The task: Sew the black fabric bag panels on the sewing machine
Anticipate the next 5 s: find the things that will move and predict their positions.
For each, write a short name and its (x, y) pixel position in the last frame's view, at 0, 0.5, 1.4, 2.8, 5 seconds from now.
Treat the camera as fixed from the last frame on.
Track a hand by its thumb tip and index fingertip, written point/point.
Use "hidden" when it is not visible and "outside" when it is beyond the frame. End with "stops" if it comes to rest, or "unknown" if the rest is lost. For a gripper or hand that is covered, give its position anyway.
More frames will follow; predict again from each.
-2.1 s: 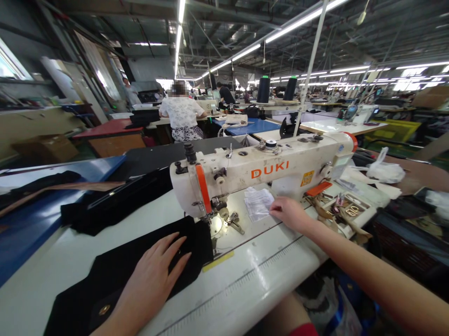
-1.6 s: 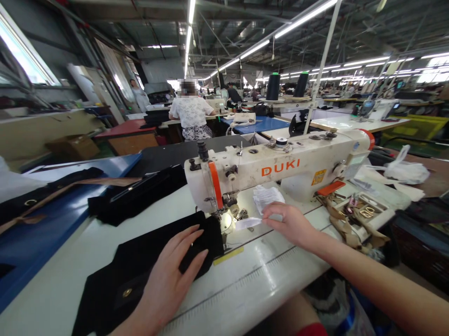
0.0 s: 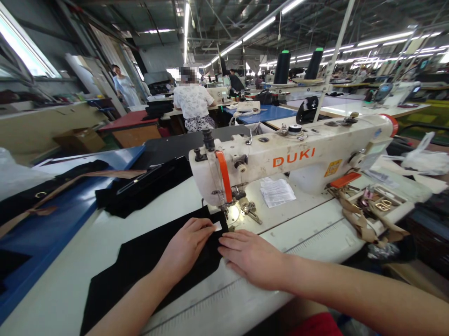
black fabric bag panel: (151, 264) (156, 262) (159, 254) (164, 257) hidden
left hand: (211, 233)/(219, 230) (216, 234)/(225, 232) (215, 235)/(225, 231) (225, 238)/(228, 222) unknown
right hand: (224, 266)/(217, 254) (224, 267)/(218, 254) (230, 265)/(222, 254) (234, 225)/(235, 227) (235, 233)/(235, 240)

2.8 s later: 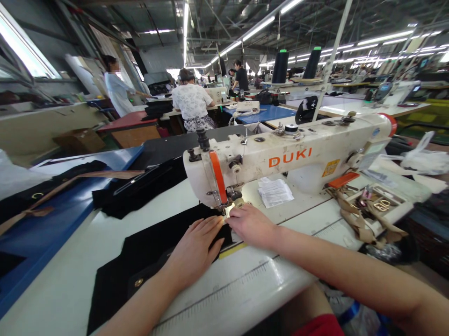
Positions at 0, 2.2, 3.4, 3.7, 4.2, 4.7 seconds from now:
black fabric bag panel: (158, 259) hidden (167, 167) stops
black fabric bag panel: hidden hidden outside outside outside (128, 313)
right hand: (232, 226)/(233, 227) (232, 234)/(232, 241) (230, 240)/(222, 245) (230, 241)/(223, 248) (228, 238)/(224, 247) (236, 226)/(231, 230)

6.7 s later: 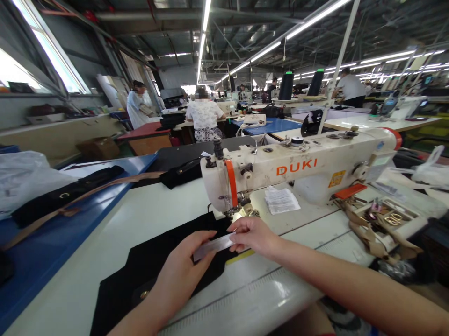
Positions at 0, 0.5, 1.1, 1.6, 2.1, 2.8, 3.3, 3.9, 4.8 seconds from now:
black fabric bag panel: (158, 269) (161, 267) (161, 267) (163, 263) (163, 261) (164, 264) (167, 261) (170, 252) (169, 254)
white label strip: (214, 246) (221, 232) (228, 233) (230, 233) (230, 232) (229, 232) (204, 234) (204, 228) (203, 229)
left hand: (215, 250)/(219, 237) (217, 234)/(224, 233) (222, 241)/(230, 240) (226, 239)/(232, 238) (225, 238)/(232, 237) (225, 242)/(233, 238) (229, 244)/(234, 232) (230, 239)/(233, 227) (230, 240)/(233, 228)
right hand: (223, 239)/(227, 234) (237, 238)/(230, 238) (235, 266)/(230, 261) (235, 266)/(229, 261) (235, 265)/(229, 260) (237, 243)/(235, 243) (236, 234)/(238, 236) stops

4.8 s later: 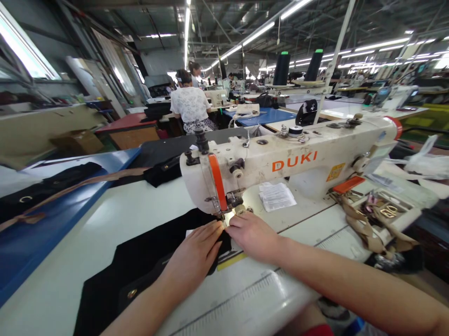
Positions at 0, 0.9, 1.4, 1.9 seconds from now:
black fabric bag panel: (149, 266) (141, 266) (116, 307) hidden
white label strip: (191, 233) (184, 235) (173, 269) hidden
left hand: (221, 243)/(225, 229) (215, 246)/(219, 230) outside/(156, 300) unknown
right hand: (230, 236)/(231, 236) (232, 233)/(234, 237) (236, 246)/(235, 254) (235, 239)/(236, 250)

